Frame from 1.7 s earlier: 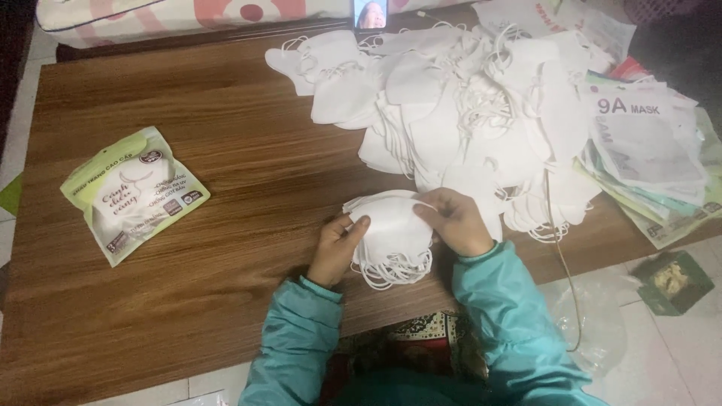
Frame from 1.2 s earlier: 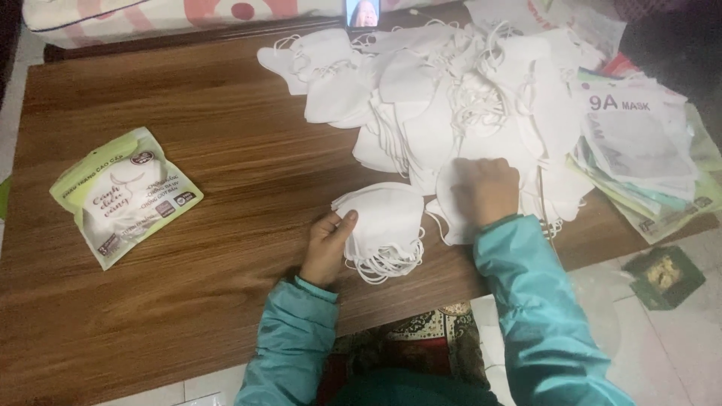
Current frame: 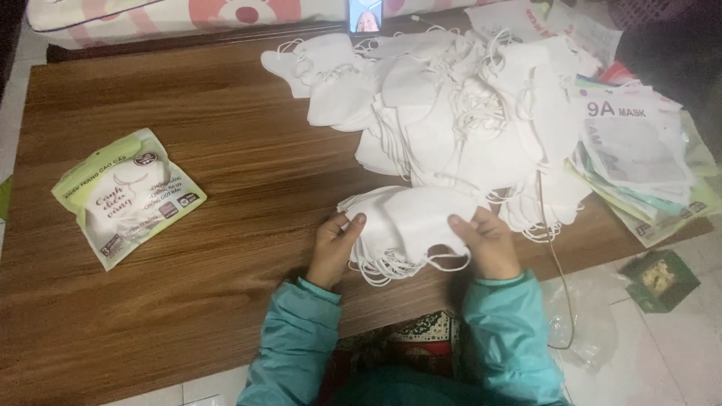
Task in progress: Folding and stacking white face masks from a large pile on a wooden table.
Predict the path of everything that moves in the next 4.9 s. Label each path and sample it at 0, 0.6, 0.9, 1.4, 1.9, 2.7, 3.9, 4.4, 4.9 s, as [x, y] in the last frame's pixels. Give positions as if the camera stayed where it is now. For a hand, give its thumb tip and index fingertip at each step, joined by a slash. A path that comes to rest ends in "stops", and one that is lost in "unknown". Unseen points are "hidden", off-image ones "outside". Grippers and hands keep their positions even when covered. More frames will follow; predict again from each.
stack of white face masks: [378, 231] [389, 233] [384, 231] [383, 231] [383, 231] [387, 235] [376, 249] [372, 224] [378, 230]
white face mask: [426, 219] [392, 222] hidden hidden hidden hidden hidden hidden hidden
white face mask: hidden [473, 213] [463, 215] [459, 225] [456, 230] [407, 225] hidden hidden hidden
left hand: [358, 217]/[364, 216] [359, 218]/[364, 218] [353, 218]/[359, 217] [352, 218]/[359, 216] [354, 217]/[360, 216] [351, 220]/[360, 218] [339, 226]/[356, 215] [339, 211]/[343, 204] [350, 214]/[336, 191]
right hand: [447, 215]/[452, 212] [423, 219]/[429, 216] [466, 234]/[493, 216] [472, 242]/[494, 227] [473, 248]/[490, 234] [419, 225]/[423, 210] [383, 241]/[398, 199] [467, 207]/[488, 173] [472, 208]/[492, 188]

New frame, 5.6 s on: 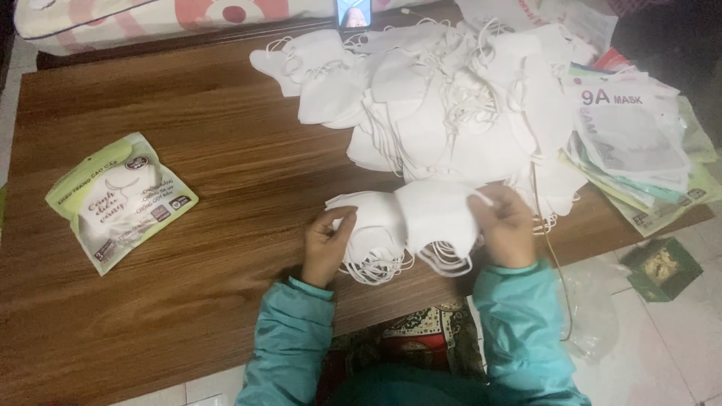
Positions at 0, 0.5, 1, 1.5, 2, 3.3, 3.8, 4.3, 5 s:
white face mask: [440, 215] [377, 221] hidden hidden hidden hidden hidden hidden hidden
white face mask: hidden [468, 199] [453, 201] [445, 211] [384, 221] hidden hidden hidden hidden
white face mask: hidden hidden hidden hidden [467, 199] [450, 204] [449, 204] [450, 206] [400, 225]
left hand: [353, 217]/[356, 210] [346, 214]/[353, 211] [346, 211]/[350, 210] [340, 207]/[353, 220] [346, 212]/[359, 218] stops
right hand: [465, 198]/[473, 190] [407, 209]/[409, 198] [465, 209]/[483, 189] [463, 200]/[473, 190] [399, 208]/[412, 202] [464, 210]/[478, 190] [465, 209]/[479, 185] [470, 208]/[480, 189] [415, 206]/[419, 196]

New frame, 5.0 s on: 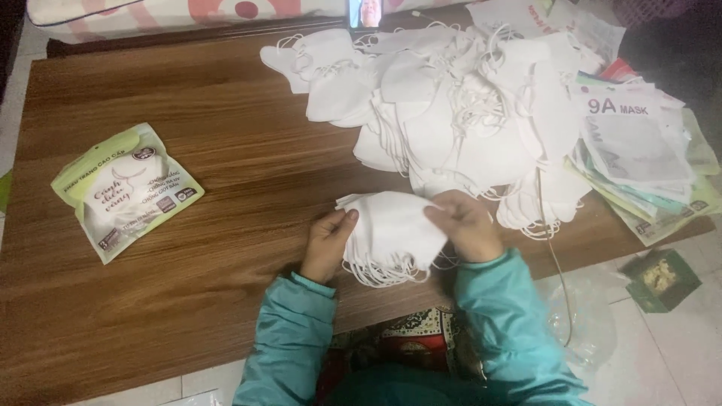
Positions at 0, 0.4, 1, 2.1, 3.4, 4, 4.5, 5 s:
white face mask: [404, 227] [386, 225] hidden hidden hidden hidden hidden hidden
white face mask: hidden [466, 205] [452, 210] [394, 221] hidden hidden hidden hidden
white face mask: hidden hidden hidden [468, 206] [451, 213] [437, 221] [385, 223] hidden
right hand: [419, 209]/[423, 199] [405, 212]/[409, 206] [464, 221]/[483, 201] [409, 217]/[421, 206] [462, 222]/[477, 202] [436, 214]/[444, 199] [394, 218]/[404, 215] [496, 178]/[501, 164]

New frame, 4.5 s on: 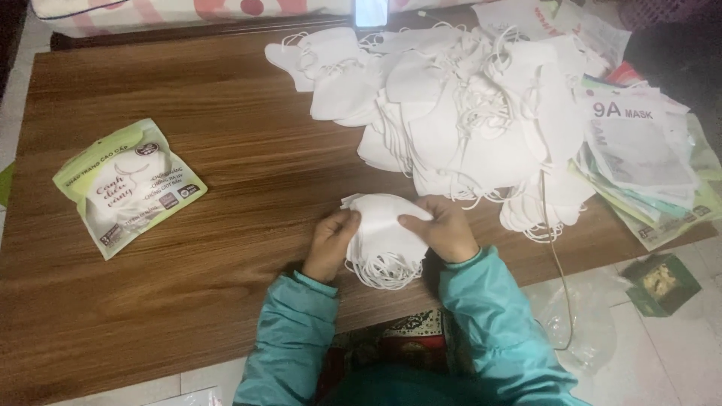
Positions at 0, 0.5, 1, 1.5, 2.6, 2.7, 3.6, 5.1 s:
stack of white face masks: [386, 236] [387, 234] [387, 233] [387, 234] [387, 239] [378, 230] [354, 225] [371, 230]
white face mask: [504, 158] [503, 156] [516, 176] [476, 198] [393, 231] hidden hidden hidden
small bunch of white face masks: hidden hidden hidden hidden hidden hidden [448, 214] [479, 202]
left hand: [353, 214]/[363, 218] [357, 217]/[362, 215] [359, 217]/[363, 214] [361, 218]/[364, 215] [362, 218]/[364, 206] [346, 213]/[350, 197] [323, 206]/[321, 193] [354, 218]/[358, 205]
right hand: [398, 218]/[409, 216] [501, 181]/[507, 167] [534, 172]/[531, 164] [518, 206]/[506, 177] [399, 200]/[399, 194] [422, 188]/[418, 184] [464, 247]/[446, 214] [486, 198]/[513, 183]

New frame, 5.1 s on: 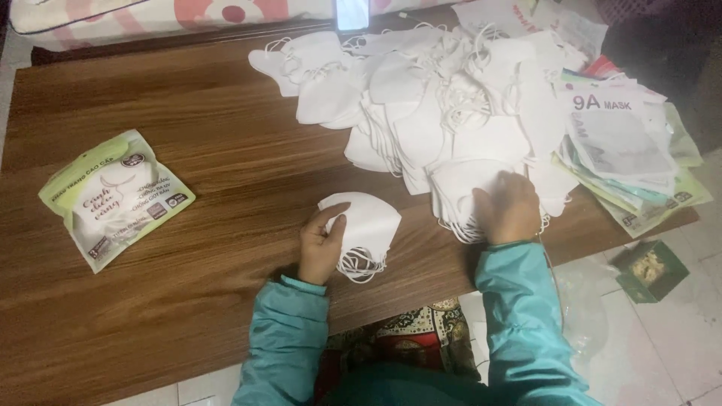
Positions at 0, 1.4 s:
left hand: [343, 218]/[347, 206] [352, 222]/[317, 189]
right hand: [473, 193]/[500, 177] [387, 212]/[392, 210]

